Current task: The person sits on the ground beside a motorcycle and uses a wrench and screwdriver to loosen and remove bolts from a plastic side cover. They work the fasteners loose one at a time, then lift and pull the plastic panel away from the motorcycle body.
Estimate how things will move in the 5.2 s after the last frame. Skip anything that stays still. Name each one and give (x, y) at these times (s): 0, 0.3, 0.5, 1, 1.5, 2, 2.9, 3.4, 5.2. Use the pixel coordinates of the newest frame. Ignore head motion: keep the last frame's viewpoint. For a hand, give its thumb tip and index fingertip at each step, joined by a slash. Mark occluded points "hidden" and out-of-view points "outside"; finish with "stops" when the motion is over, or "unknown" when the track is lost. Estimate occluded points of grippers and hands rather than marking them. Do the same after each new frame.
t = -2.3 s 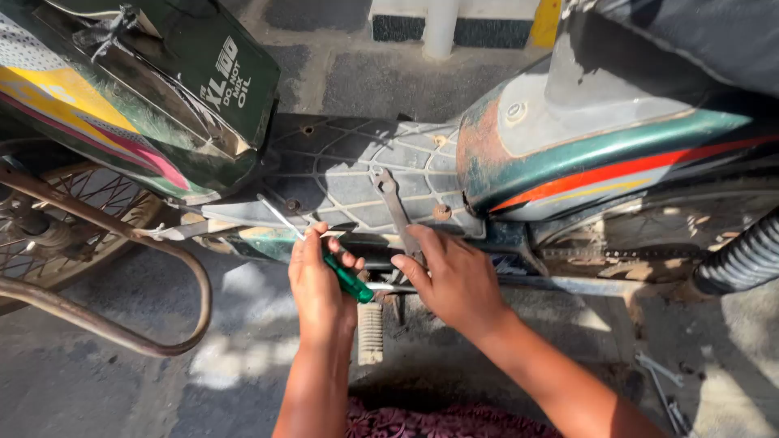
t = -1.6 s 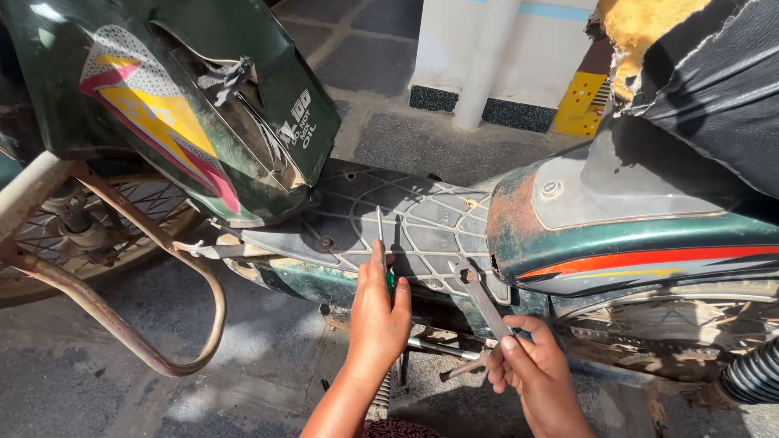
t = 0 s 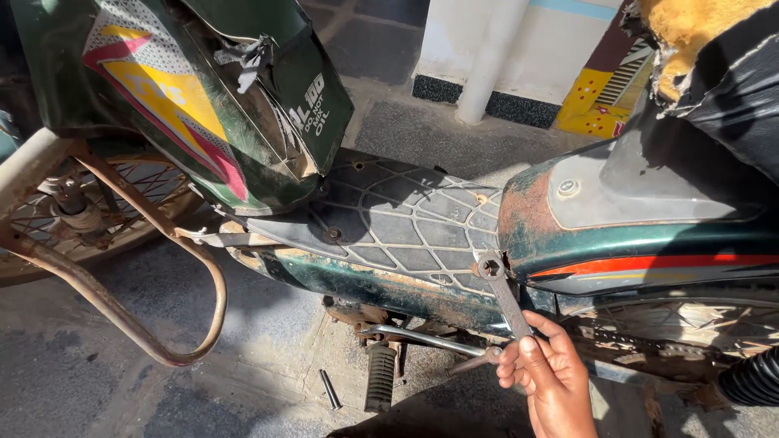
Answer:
right hand: (525, 341)/(523, 318) (523, 337)/(514, 316) (521, 335)/(511, 315) (526, 339)/(521, 319) (535, 354)/(530, 332) (534, 350)/(525, 329) (522, 333)/(513, 314) (519, 335)/(511, 315) unknown

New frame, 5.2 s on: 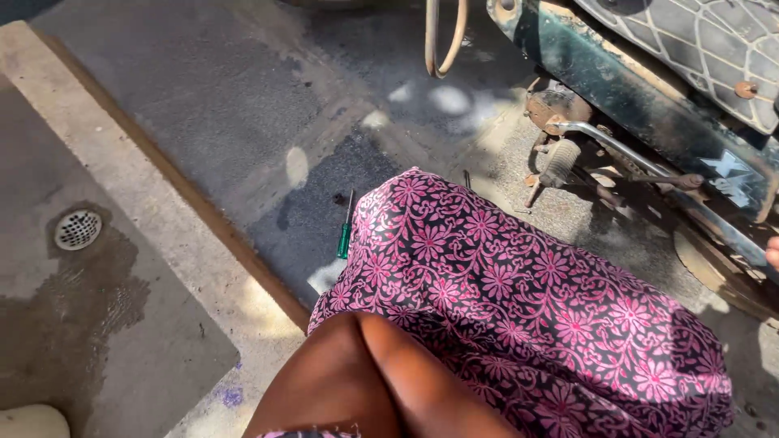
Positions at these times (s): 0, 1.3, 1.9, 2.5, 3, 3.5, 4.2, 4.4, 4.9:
flat metal wrench: hidden (724, 125) (720, 134) (721, 138) (728, 147) (710, 135) (706, 146) (710, 143) (716, 136)
left hand: outside/(321, 430) (709, 125)/(711, 140) (704, 145)/(704, 152) (705, 148)/(706, 156) (716, 135)/(708, 146) (694, 148)/(697, 151) (709, 149)/(730, 157) (713, 148)/(732, 146) (715, 137)/(730, 142)

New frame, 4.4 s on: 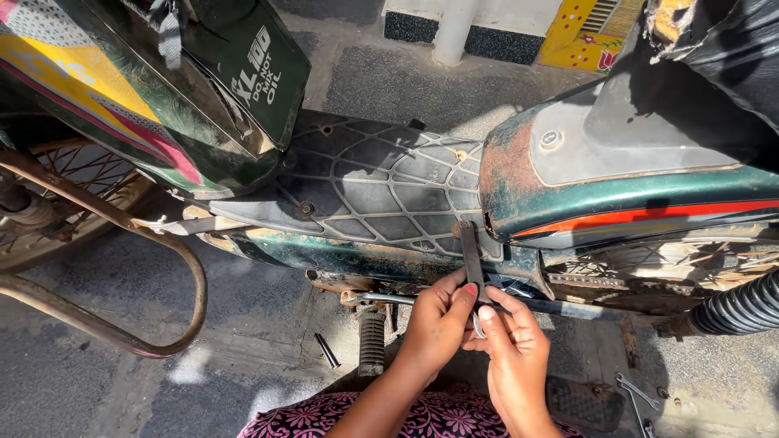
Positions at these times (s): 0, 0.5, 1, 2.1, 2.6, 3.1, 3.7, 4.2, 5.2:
flat metal wrench: (473, 270) (472, 268) (500, 268) (526, 267) (528, 269) (530, 270) (533, 275) (537, 276) (531, 273)
rusty bolt with washer: (461, 227) (461, 227) (465, 231) (478, 222) stops
left hand: (472, 286)/(487, 273) (468, 278)/(483, 270) (480, 276)/(487, 255) (465, 231)/(459, 222) (463, 230)/(458, 216) (460, 227)/(453, 214) (460, 226)/(449, 217) (456, 226)/(455, 215) (455, 224)/(454, 212)
right hand: (486, 313)/(487, 291) (475, 321)/(483, 285) (533, 308)/(527, 290) (569, 293)/(574, 279) stops

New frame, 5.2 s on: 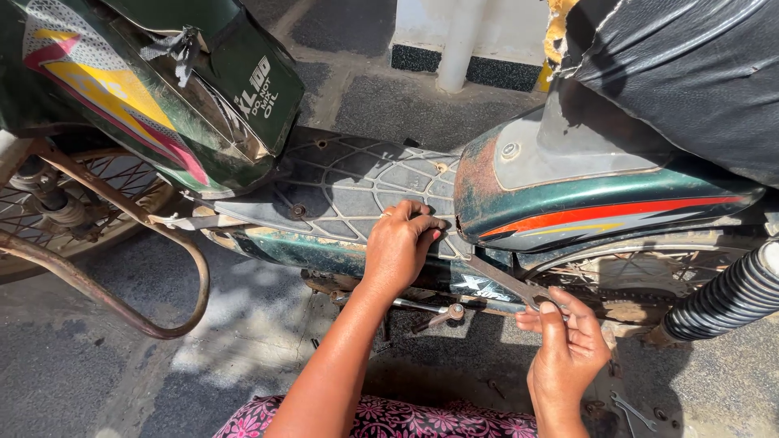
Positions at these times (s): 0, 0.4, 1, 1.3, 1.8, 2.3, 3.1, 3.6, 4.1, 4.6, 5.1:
flat metal wrench: (511, 282) (504, 280) (507, 279) (505, 283) (505, 285) (503, 283) (511, 295) (522, 319) (545, 346) (595, 402) hidden
rusty bolt with washer: (441, 225) (444, 225) (450, 219) (440, 218) (437, 221) (433, 218) (407, 312) (402, 334) (479, 369) (591, 399) outside
left hand: (440, 235)/(439, 224) (441, 234)/(439, 217) (442, 229)/(437, 214) (433, 225)/(433, 214) (436, 232)/(430, 218) (433, 227)/(424, 213) (395, 303)/(407, 294) (397, 321)/(402, 305) (468, 349)/(473, 333) (551, 388)/(550, 339) (447, 338)/(449, 326)
right hand: (548, 304)/(553, 291) (543, 305)/(549, 290) (541, 301)/(546, 287) (544, 302)/(549, 288) (544, 303)/(548, 288) (541, 300)/(545, 283) (547, 307)/(551, 293) (584, 325)/(588, 303) (577, 365)/(599, 338) (570, 393)/(581, 377) outside

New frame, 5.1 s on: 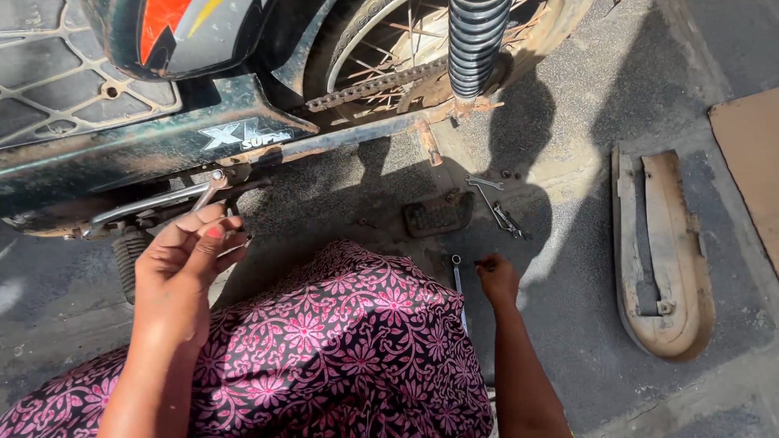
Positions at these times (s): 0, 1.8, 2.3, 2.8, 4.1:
flat metal wrench: hidden hidden (478, 312) (484, 312) outside
left hand: (219, 229)/(225, 214) outside unknown

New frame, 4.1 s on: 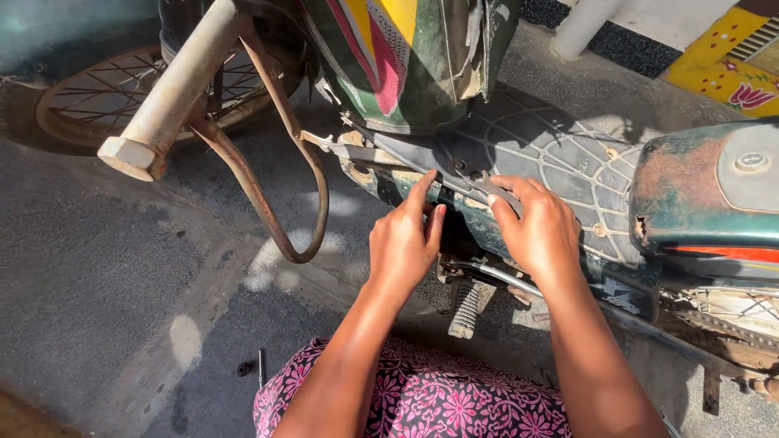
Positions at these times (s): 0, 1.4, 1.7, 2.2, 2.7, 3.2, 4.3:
flat metal wrench: (493, 191) (489, 227) (480, 183) (501, 195) (493, 198) (488, 198) (502, 183)
left hand: (441, 208)/(430, 171) (465, 211)/(461, 188) (471, 226)/(478, 229) (513, 278)/(504, 227) (461, 233)/(463, 214) (460, 229)/(463, 213) (449, 222)/(454, 207)
right hand: (492, 200)/(496, 180) (509, 236)/(499, 210) (516, 200)/(532, 179) (522, 216)/(511, 203) (500, 216)/(504, 192) (493, 215)/(498, 196) (523, 197)/(513, 177)

